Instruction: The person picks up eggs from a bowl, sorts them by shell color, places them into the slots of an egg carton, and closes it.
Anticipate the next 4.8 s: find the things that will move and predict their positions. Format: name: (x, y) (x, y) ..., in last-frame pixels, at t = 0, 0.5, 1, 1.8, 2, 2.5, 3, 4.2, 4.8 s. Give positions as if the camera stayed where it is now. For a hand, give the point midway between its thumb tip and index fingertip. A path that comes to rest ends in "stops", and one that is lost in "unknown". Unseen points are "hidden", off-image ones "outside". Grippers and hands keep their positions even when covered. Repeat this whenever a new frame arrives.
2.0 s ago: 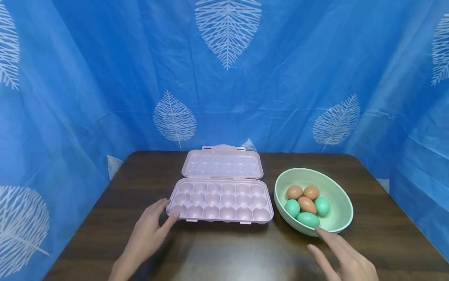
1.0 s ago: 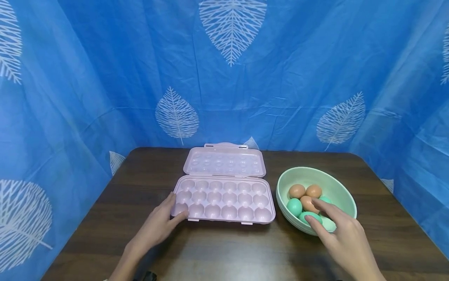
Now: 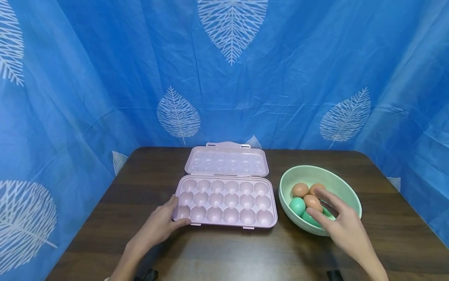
brown egg: (313, 203) (313, 203) (313, 203) (313, 203) (313, 203) (302, 202) (302, 202) (303, 197) (304, 194)
right hand: (313, 198) (317, 193) (319, 194) (310, 196) (307, 199) (308, 205) (303, 204) (305, 195) (308, 192)

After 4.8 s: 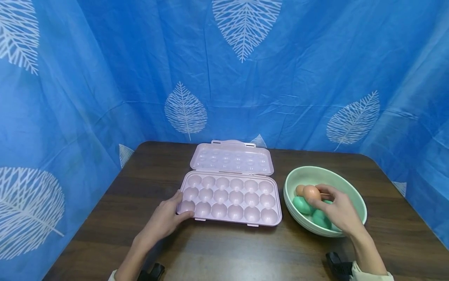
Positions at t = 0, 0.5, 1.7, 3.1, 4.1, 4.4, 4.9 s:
brown egg: (312, 194) (313, 192) (284, 184) (251, 189) (235, 183) (232, 182) (226, 183)
right hand: (314, 192) (315, 191) (287, 185) (254, 191) (237, 186) (234, 185) (227, 184)

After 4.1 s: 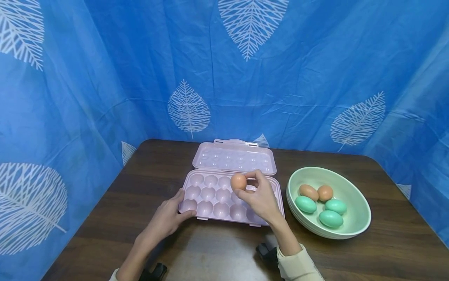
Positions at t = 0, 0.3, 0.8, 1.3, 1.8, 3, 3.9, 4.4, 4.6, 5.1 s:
brown egg: (239, 183) (235, 182) (230, 182) (224, 183) (218, 178) (203, 177) (197, 175) (197, 175) stops
right hand: (240, 186) (237, 185) (230, 183) (225, 184) (218, 180) (204, 178) (198, 176) stops

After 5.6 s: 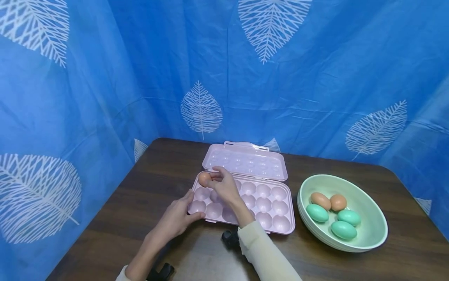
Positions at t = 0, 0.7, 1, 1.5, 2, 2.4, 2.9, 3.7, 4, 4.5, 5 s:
right hand: (209, 175) (215, 174) (216, 174) (224, 172) (234, 172) (240, 170) (245, 175) (261, 177) (264, 177) (277, 179) (287, 182)

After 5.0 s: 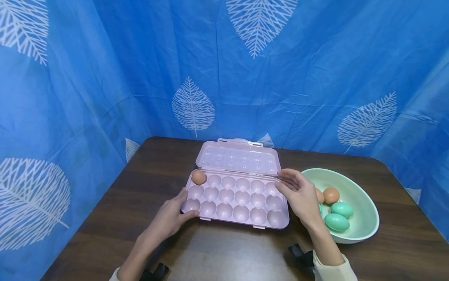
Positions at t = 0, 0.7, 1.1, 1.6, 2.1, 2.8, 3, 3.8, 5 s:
brown egg: (319, 195) (319, 195) (319, 195) (319, 195) (319, 195) (319, 195) (307, 198) (306, 201) (314, 188)
right hand: (280, 177) (300, 178) (304, 176) (313, 176) (313, 178) (316, 188) (314, 192) (305, 195) (316, 182)

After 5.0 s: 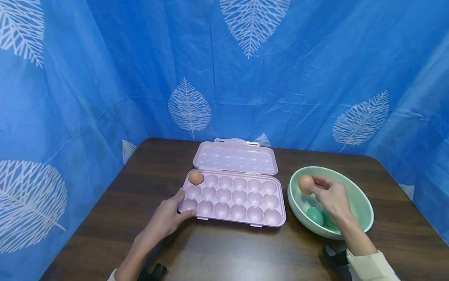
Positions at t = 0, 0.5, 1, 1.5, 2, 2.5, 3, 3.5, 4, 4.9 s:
brown egg: (307, 184) (307, 182) (306, 177) (290, 174) (275, 176) (262, 175) (256, 176) (249, 177) (242, 177) (232, 177)
right hand: (311, 179) (312, 177) (310, 173) (294, 171) (279, 173) (266, 173) (259, 174) (252, 175) (245, 175) (235, 175)

